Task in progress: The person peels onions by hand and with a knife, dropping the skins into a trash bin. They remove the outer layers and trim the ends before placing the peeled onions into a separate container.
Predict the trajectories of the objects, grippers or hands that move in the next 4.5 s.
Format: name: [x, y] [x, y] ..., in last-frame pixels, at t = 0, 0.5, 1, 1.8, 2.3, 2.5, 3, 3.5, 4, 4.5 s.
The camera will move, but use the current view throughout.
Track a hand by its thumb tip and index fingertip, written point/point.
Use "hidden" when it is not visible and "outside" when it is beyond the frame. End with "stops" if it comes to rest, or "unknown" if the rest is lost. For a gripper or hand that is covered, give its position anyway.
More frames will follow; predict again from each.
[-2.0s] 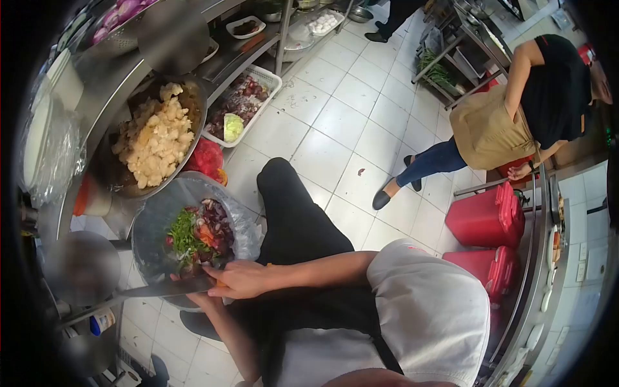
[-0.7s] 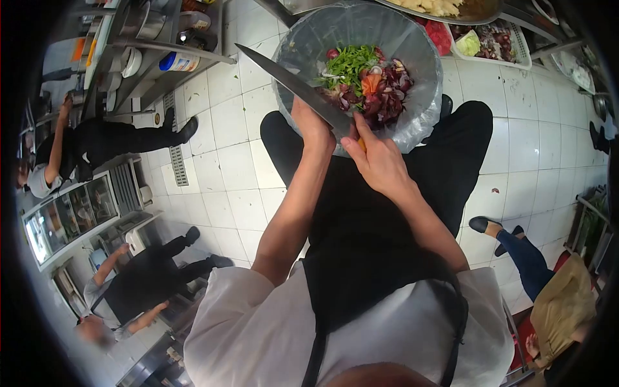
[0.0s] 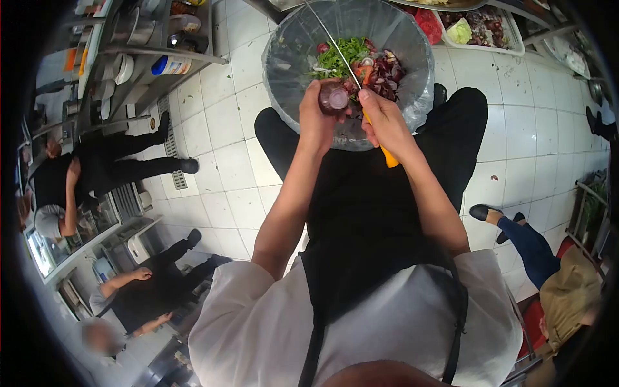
large knife with yellow handle: [352, 74] [376, 75] [325, 90] [317, 100] [318, 83] [311, 88] [304, 90] [301, 89] [310, 84] [310, 89]
red onion: [333, 97] [336, 102] [339, 108] [327, 99] [338, 102] [337, 101] [334, 104] [331, 106] stops
left hand: [314, 82]/[337, 82] [317, 84]/[339, 82] [318, 80]/[342, 81] [309, 86]/[324, 89] [315, 89]/[329, 90] [308, 84]/[332, 86] [310, 94]/[322, 90] [305, 97]/[320, 91] [311, 104]/[324, 98] [308, 103]/[312, 94]
right hand: [363, 91]/[351, 105] [379, 90]/[371, 91] [347, 122]/[367, 92] [345, 134]/[358, 107] [340, 117]/[354, 94] [338, 124]/[356, 97] [333, 125]/[351, 93] [330, 127]/[347, 94] [331, 123]/[347, 93] [328, 122]/[340, 98]

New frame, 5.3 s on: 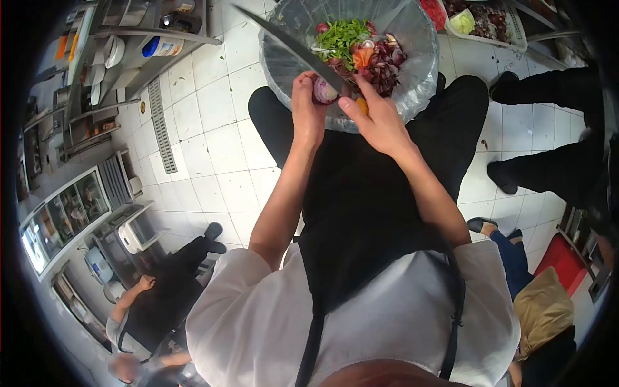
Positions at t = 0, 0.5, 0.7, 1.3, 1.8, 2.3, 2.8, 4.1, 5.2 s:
large knife with yellow handle: [319, 68] [318, 68] [324, 65] [370, 57] [326, 71] [337, 76] [320, 79] [340, 70] [385, 61]
red onion: [325, 90] [331, 92] [332, 91] [325, 95] [329, 93] [329, 94] [331, 98] [339, 93] [347, 93]
left hand: [303, 79]/[315, 72] [315, 81]/[323, 74] [317, 79]/[326, 72] [306, 81]/[321, 74] [317, 80]/[327, 72] [315, 83]/[323, 75] [319, 80]/[331, 74] [328, 81]/[343, 86] [345, 92]/[352, 78]
right hand: [344, 100]/[356, 73] [341, 103]/[348, 75] [344, 98]/[348, 75] [373, 73]/[381, 63] [345, 100]/[356, 76] [353, 95]/[353, 81] [345, 109]/[354, 80] [359, 97]/[361, 80] [395, 73]/[391, 98]

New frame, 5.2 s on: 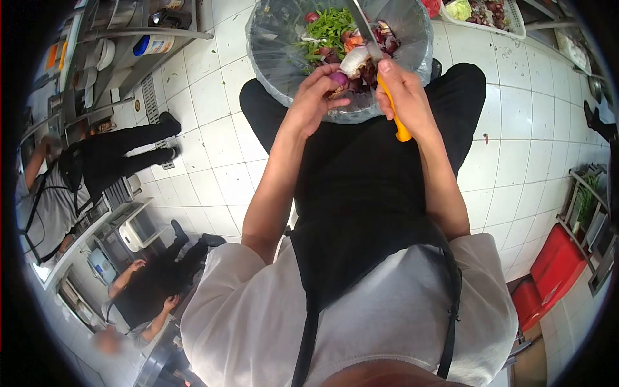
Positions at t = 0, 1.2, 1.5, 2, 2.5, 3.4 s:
large knife with yellow handle: [373, 48] [309, 61] [315, 56] [319, 59] [348, 60] [340, 61]
red onion: [337, 82] [320, 80] [323, 78] [326, 77] [328, 77] [329, 84]
left hand: [334, 82]/[341, 67] [320, 76]/[322, 57] [324, 78]/[328, 62] [330, 86]/[325, 59] [333, 91]/[324, 56] [327, 86]/[332, 64]
right hand: [384, 60]/[381, 87] [333, 96]/[344, 65] [338, 92]/[346, 62] [344, 88]/[349, 65] [354, 79]/[344, 73] [351, 85]/[346, 67]

